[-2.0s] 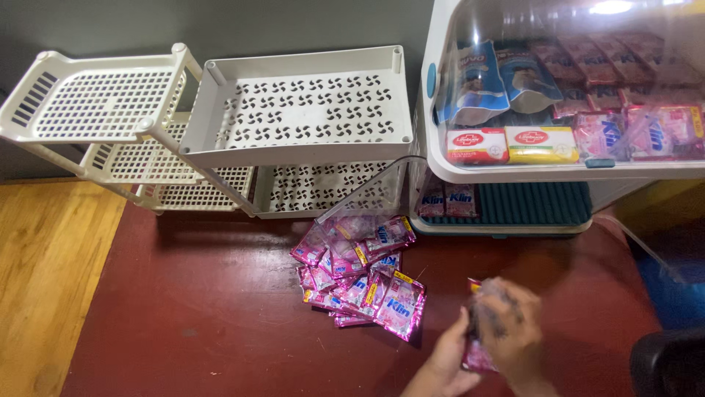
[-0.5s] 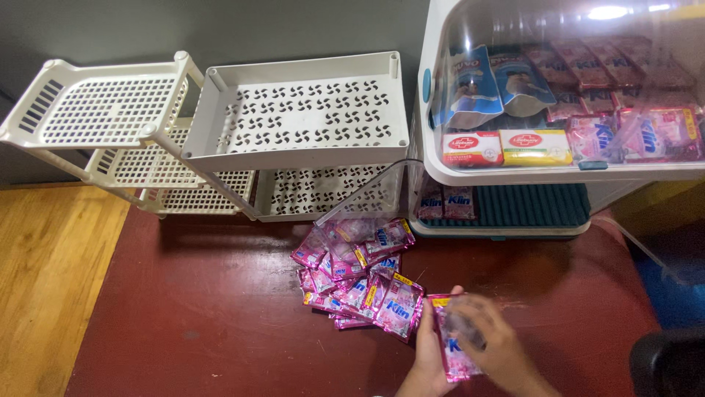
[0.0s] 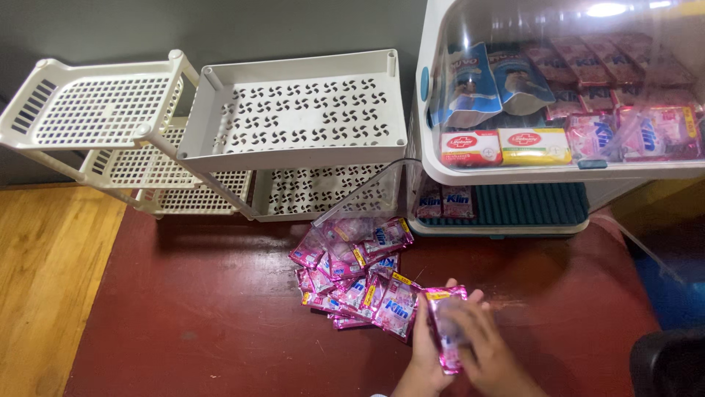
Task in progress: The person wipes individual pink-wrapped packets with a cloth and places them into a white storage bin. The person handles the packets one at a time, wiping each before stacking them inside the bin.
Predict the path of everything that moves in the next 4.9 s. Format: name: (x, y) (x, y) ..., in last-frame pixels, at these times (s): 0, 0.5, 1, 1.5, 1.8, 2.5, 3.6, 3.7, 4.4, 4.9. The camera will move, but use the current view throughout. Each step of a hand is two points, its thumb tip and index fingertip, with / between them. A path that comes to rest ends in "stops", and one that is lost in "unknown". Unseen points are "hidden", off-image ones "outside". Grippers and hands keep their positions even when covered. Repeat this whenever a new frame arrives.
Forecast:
grey cloth: (453, 322) (466, 308) (478, 306) (471, 314) (470, 326) (457, 345) (457, 347) (467, 348) (501, 329) (469, 320)
pink Klin packet: (447, 329) (468, 347) (476, 349) (462, 342) (464, 344) (453, 310) (446, 308) (449, 309) (426, 302) (457, 315)
left hand: (417, 297)/(456, 286) (435, 294)/(478, 294) (446, 293)/(485, 291) (441, 294)/(482, 294) (437, 296)/(487, 301) (426, 287)/(462, 280) (426, 287)/(448, 275) (441, 297)/(447, 276) (394, 288)/(429, 274) (442, 298)/(474, 300)
right hand: (459, 346)/(447, 310) (460, 326)/(462, 293) (470, 324)/(474, 284) (467, 335)/(472, 296) (465, 342)/(467, 305) (458, 355)/(457, 316) (441, 367)/(451, 320) (455, 354)/(461, 320) (493, 330)/(503, 306) (468, 333)/(473, 294)

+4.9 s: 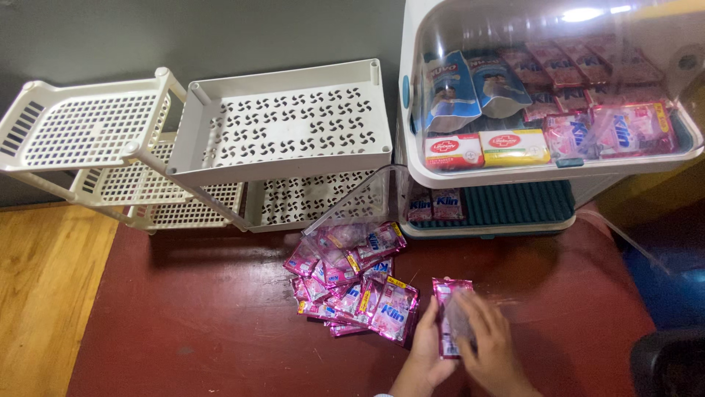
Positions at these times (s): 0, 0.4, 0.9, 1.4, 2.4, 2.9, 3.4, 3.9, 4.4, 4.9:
grey cloth: (459, 320) (454, 317) (456, 336) (449, 340) (486, 327) (484, 318) (484, 318) (484, 318) (484, 318) (474, 335)
pink Klin packet: (449, 315) (452, 317) (450, 306) (448, 306) (483, 279) (471, 207) stops
left hand: (434, 299)/(466, 300) (432, 300)/(463, 298) (427, 294)/(469, 301) (425, 295)/(461, 302) (439, 292)/(439, 266) (417, 316)/(408, 281) (417, 316)/(409, 282) (416, 315)/(408, 282) (416, 311)/(397, 275) (401, 310)/(381, 282)
right hand: (460, 333)/(463, 293) (456, 332)/(458, 298) (455, 344)/(456, 309) (455, 351)/(448, 318) (491, 302)/(489, 284) (480, 222)/(480, 198) (446, 251)/(449, 218) (451, 247)/(463, 212) (468, 263)/(474, 224) (463, 349)/(475, 307)

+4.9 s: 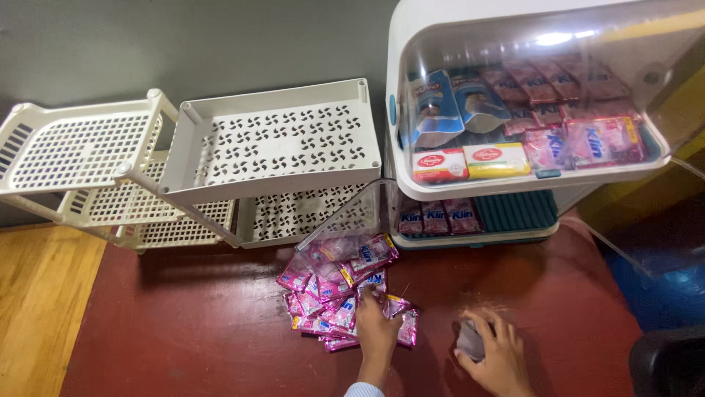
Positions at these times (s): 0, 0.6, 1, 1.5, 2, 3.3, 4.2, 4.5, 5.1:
grey cloth: (470, 340) (502, 352) (513, 329) (440, 347) (454, 342) (432, 352) (454, 364) (474, 341) (476, 338)
pink Klin packet: (387, 305) (469, 331) (459, 345) (432, 318) (449, 338) (428, 320) (441, 325) (461, 337) (461, 334)
left hand: (398, 316)/(377, 288) (474, 353)/(457, 305) (421, 316)/(453, 315) (412, 312)/(445, 312) (426, 316)/(460, 320) (409, 314)/(444, 318) (422, 317)/(454, 322) (440, 320)/(468, 325) (444, 314)/(474, 320)
right hand: (460, 354)/(471, 312) (484, 335)/(488, 316) (504, 321)/(527, 308) (450, 367)/(439, 327) (457, 366)/(458, 329) (438, 374)/(427, 328) (451, 370)/(441, 346) (473, 359)/(460, 337) (473, 349)/(468, 324)

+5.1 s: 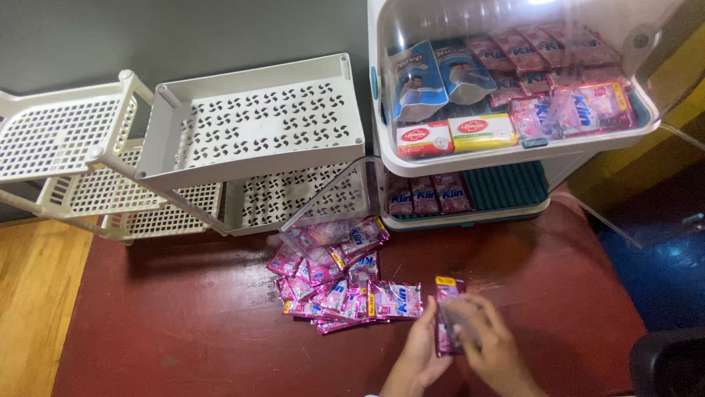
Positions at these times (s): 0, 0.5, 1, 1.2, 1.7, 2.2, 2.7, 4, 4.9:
grey cloth: (460, 318) (475, 305) (478, 297) (459, 334) (472, 338) (465, 298) (472, 292) (461, 304) (474, 296)
pink Klin packet: (448, 315) (455, 322) (456, 320) (440, 303) (439, 301) (455, 317) (463, 321) (446, 312) (453, 292)
left hand: (431, 296)/(461, 301) (437, 298)/(467, 305) (436, 297)/(467, 300) (411, 294)/(451, 290) (394, 289)/(434, 273) (419, 291)/(454, 286) (433, 294)/(465, 295) (427, 298)/(453, 297) (423, 288)/(446, 276)
right hand: (459, 329)/(454, 305) (464, 319)/(458, 292) (466, 310)/(459, 287) (443, 338)/(446, 306) (474, 318)/(466, 309) (463, 309)/(455, 287) (471, 310)/(458, 289) (461, 314)/(448, 296) (452, 323)/(460, 290)

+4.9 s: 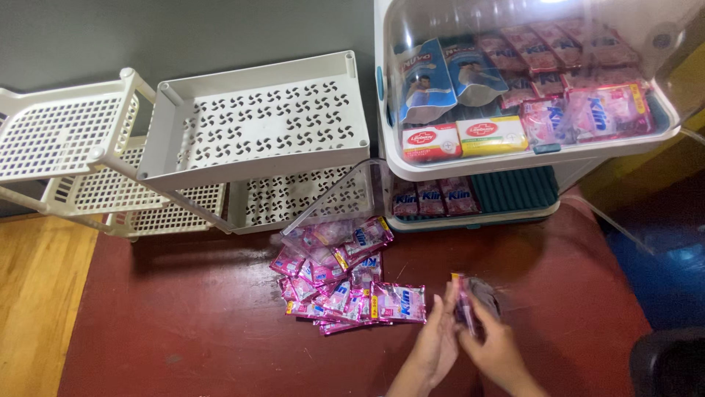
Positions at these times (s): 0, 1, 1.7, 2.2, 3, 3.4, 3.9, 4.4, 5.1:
grey cloth: (484, 303) (478, 309) (478, 309) (480, 312) (461, 315) (451, 329) (470, 335) (498, 316) (470, 300)
pink Klin packet: (464, 305) (486, 196) (480, 197) stops
pink Klin packet: (398, 303) (398, 303) (402, 304) (432, 305) (444, 319) (435, 317) (420, 295) (458, 324) (455, 330)
left hand: (432, 295)/(455, 283) (425, 326)/(415, 288) (421, 310)/(406, 292) (412, 285)/(417, 276) (419, 294)/(457, 290) (417, 295)/(451, 289) (396, 282)/(412, 258) (422, 295)/(444, 298) (437, 309)/(454, 284)
right hand: (460, 330)/(469, 296) (480, 227)/(481, 202) (476, 262)/(487, 227) (470, 324)/(482, 291) (460, 324)/(451, 296) (448, 344)/(441, 309) (467, 337)/(466, 309) (496, 313)/(492, 292) (466, 325)/(468, 285)

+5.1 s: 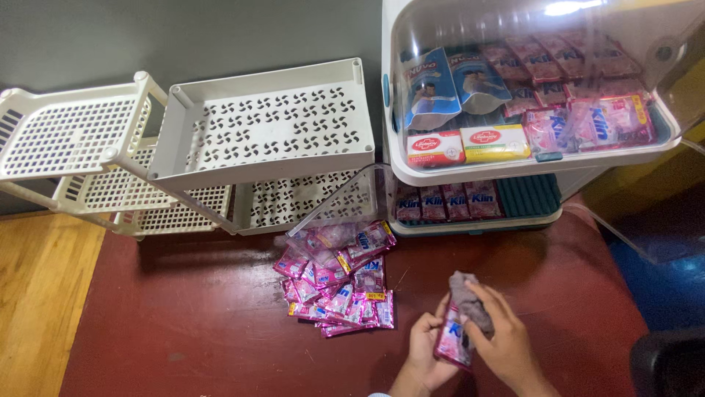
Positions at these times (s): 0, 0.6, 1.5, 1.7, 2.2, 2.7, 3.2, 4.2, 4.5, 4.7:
grey cloth: (469, 302) (462, 318) (451, 324) (437, 338) (428, 337) (464, 329) (486, 332) (449, 335) (479, 319) (436, 331)
pink Klin packet: (454, 332) (453, 318) (441, 322) (435, 327) (433, 335) (461, 358) (474, 353) (450, 309) (458, 332) (436, 301)
left hand: (437, 311)/(454, 287) (435, 300)/(461, 300) (424, 304)/(455, 309) (416, 306)/(448, 311) (415, 317)/(447, 320) (441, 322)/(474, 324) (454, 319)/(484, 326) (430, 305)/(460, 306) (438, 313)/(466, 310) (419, 304)/(447, 298)
right hand: (465, 328)/(468, 288) (466, 332)/(453, 313) (438, 340)/(443, 311) (423, 350)/(433, 316) (416, 355)/(418, 326) (453, 344)/(460, 311) (469, 344)/(476, 310) (447, 348)/(453, 315) (459, 333)/(481, 305) (443, 353)/(449, 317)

